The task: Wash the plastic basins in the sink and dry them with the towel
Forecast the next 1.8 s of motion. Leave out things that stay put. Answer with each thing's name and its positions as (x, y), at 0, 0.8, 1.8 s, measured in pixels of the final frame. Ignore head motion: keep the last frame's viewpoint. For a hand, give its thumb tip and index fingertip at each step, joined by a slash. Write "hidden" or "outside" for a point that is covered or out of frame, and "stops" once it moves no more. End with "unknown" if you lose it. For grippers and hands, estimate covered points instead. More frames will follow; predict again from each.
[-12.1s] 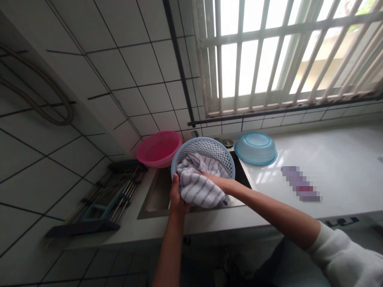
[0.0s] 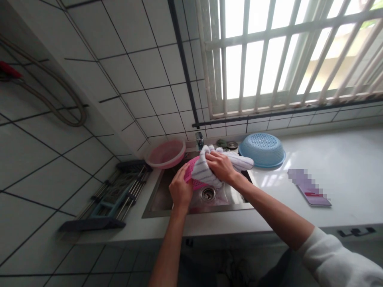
white striped towel: (209, 168) (208, 168) (228, 164)
pink perforated plastic basket: (192, 173) (195, 162) (195, 165)
left hand: (191, 174)/(190, 163) (194, 168)/(197, 157) (180, 166)/(178, 159)
right hand: (205, 163)/(205, 167) (208, 161)/(205, 163) (229, 149)/(230, 155)

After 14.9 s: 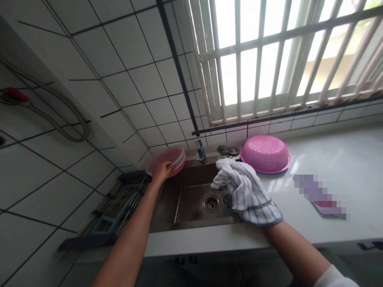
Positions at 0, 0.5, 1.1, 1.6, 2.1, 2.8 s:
white striped towel: hidden hidden (231, 188) (225, 185) (222, 178) (218, 178)
translucent white plastic basket: (167, 160) (179, 152) (197, 190) (201, 192) (192, 180) (194, 185)
left hand: (174, 166)/(173, 164) (200, 180)/(202, 174) (194, 173)/(193, 158) (187, 180)/(186, 172) (173, 173)/(163, 163) (182, 178)/(171, 168)

